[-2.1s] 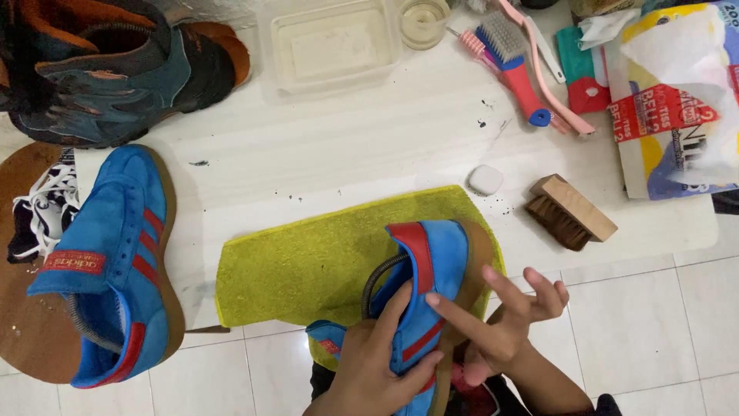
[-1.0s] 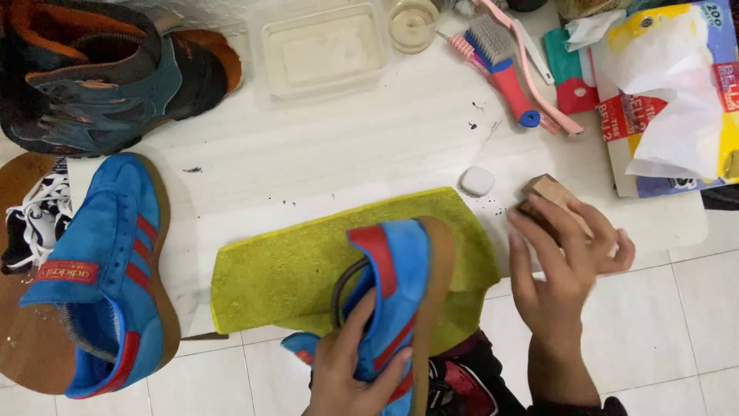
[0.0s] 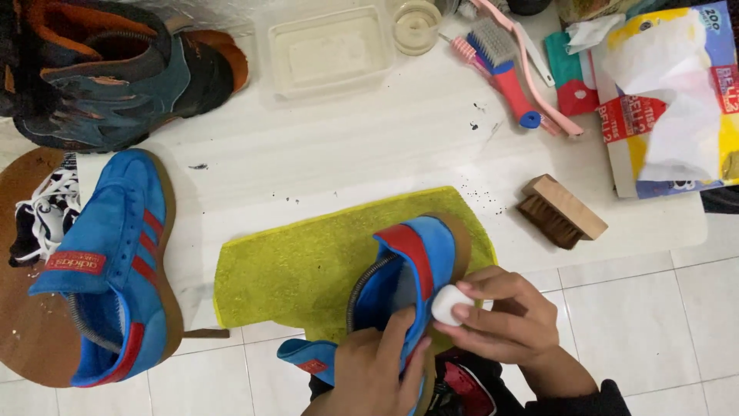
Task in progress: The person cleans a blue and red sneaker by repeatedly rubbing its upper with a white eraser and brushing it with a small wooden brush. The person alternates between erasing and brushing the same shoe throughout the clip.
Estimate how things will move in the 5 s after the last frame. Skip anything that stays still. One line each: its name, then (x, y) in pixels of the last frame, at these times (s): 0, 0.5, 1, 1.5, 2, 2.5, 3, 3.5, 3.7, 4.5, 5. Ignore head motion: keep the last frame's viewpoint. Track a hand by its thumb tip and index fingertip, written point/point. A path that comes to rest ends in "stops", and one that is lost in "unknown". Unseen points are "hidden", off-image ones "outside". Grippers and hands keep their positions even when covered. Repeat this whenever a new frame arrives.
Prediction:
white eraser: (451, 305) (428, 336) (421, 341) (426, 332) (438, 304) (437, 305) (420, 341) (418, 342) (436, 293) (428, 311) (414, 344)
left hand: (429, 344)/(415, 310) (423, 348)/(409, 302) (420, 350)/(403, 296) (419, 351)/(403, 294) (420, 349)/(401, 295) (422, 356)/(402, 297) (419, 356)/(399, 294) (418, 352)/(399, 293) (418, 349)/(398, 293) (413, 354)/(402, 291) (415, 356)/(400, 293)
right hand: (438, 317)/(460, 304) (424, 341)/(440, 327) (422, 341)/(435, 330) (424, 337)/(437, 321) (424, 329)/(441, 322) (422, 342)/(434, 330) (425, 353)/(434, 327) (424, 337)/(437, 323) (427, 336)/(439, 321) (424, 340)/(433, 333) (427, 351)/(437, 333)

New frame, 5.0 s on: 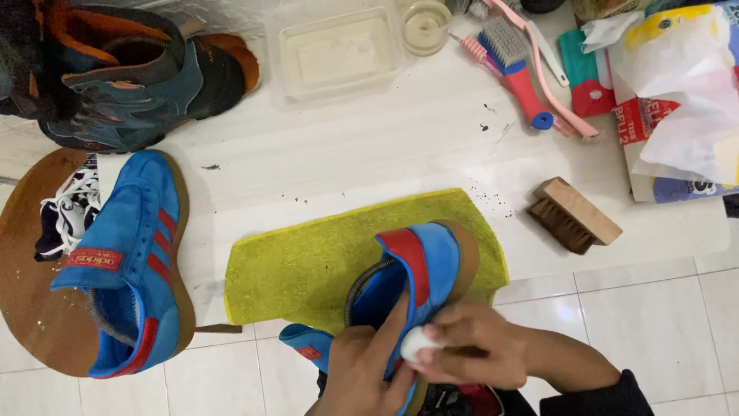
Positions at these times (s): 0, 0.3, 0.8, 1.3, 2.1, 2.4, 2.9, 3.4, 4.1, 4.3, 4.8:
white eraser: (419, 346) (426, 336) (418, 345) (429, 325) (432, 313) (426, 330) (441, 295) (438, 301) (416, 348) (424, 328) (443, 301)
right hand: (433, 352)/(442, 334) (424, 345)/(436, 337) (422, 344)/(434, 331) (426, 335)/(441, 319) (426, 336)/(439, 322) (425, 331)/(439, 319) (431, 341)/(443, 323) (424, 344)/(431, 328) (425, 357)/(429, 340) (426, 332)/(443, 322) (436, 334)/(443, 317)

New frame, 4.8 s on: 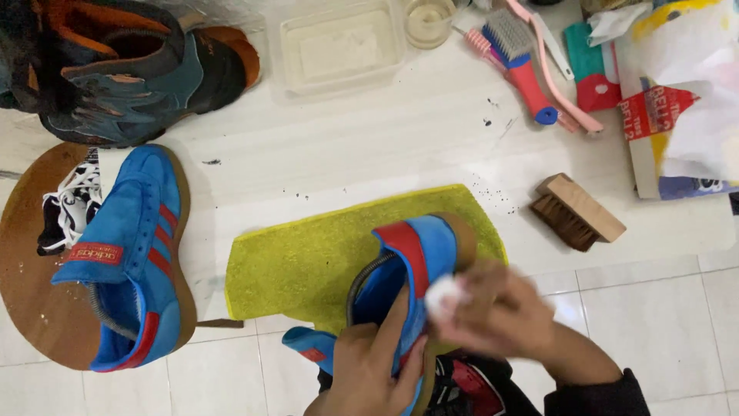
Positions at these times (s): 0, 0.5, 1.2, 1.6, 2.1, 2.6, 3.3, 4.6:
blue and red sneaker: (405, 299) (405, 300) (406, 299) (404, 299) (403, 299) (404, 299) (407, 300) (424, 306)
white eraser: (445, 298) (445, 299) (427, 337) (440, 299) (434, 300) (432, 306) (420, 339) (497, 199)
small wooden brush: (576, 210) (576, 210) (576, 210) (576, 210) (576, 210) (576, 210) (576, 210) (521, 287)
left hand: (422, 344)/(404, 288) (422, 343)/(403, 288) (418, 354)/(403, 289) (422, 344)/(401, 290) (421, 350)/(403, 287) (420, 352)/(406, 288) (419, 357)/(405, 286) (459, 346)/(445, 291)
right hand: (437, 331)/(444, 314) (433, 336)/(447, 322) (428, 349)/(436, 335) (439, 336)/(452, 326) (425, 353)/(430, 332) (422, 354)/(428, 328) (426, 356)/(431, 331) (527, 296)/(566, 257)

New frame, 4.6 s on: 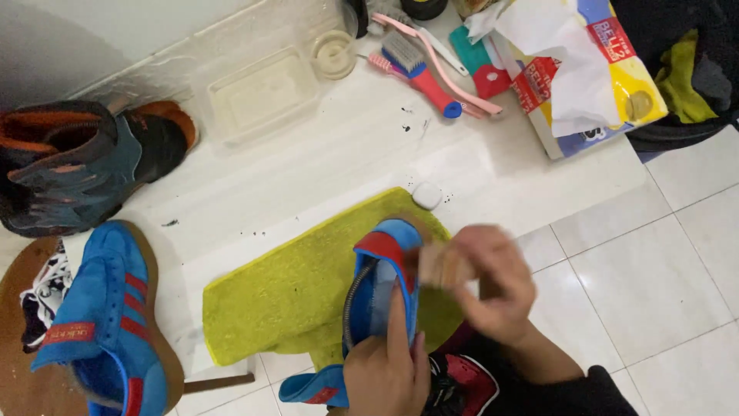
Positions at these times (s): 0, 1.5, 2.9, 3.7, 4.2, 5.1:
blue and red sneaker: (381, 307) (374, 310) (368, 312) (357, 311) (339, 312) (311, 312)
small wooden brush: (441, 266) (415, 331) (398, 291) (390, 292) (455, 210) (429, 212)
left hand: (423, 336)/(395, 288) (448, 382)/(372, 286) (398, 376)/(360, 283) (352, 386)/(336, 289) (324, 322)/(319, 283) (258, 356)/(314, 286)
right hand: (456, 274)/(477, 230) (442, 330)/(436, 317) (412, 332)/(400, 339) (435, 320)/(409, 303) (485, 208)/(474, 184) (389, 373)/(348, 315)

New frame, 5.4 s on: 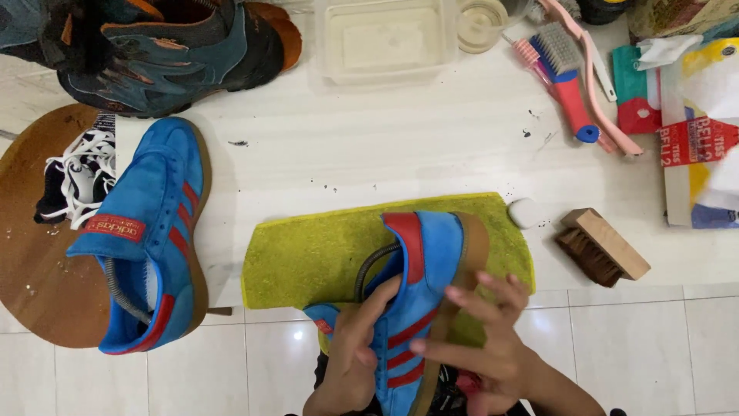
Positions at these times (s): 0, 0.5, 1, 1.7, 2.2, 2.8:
blue and red sneaker: (416, 306) (405, 317) (397, 353) outside outside outside
small wooden brush: (602, 246) (602, 246) (612, 280) outside (344, 266) (462, 279)
left hand: (362, 349)/(407, 275) (364, 321)/(397, 282) (402, 323)/(397, 342) outside/(304, 387) outside outside
right hand: (471, 413)/(413, 342) (582, 237)/(604, 214) (588, 245)/(601, 226) (677, 371)/(608, 318) (368, 254)/(356, 227) (429, 234)/(422, 225)

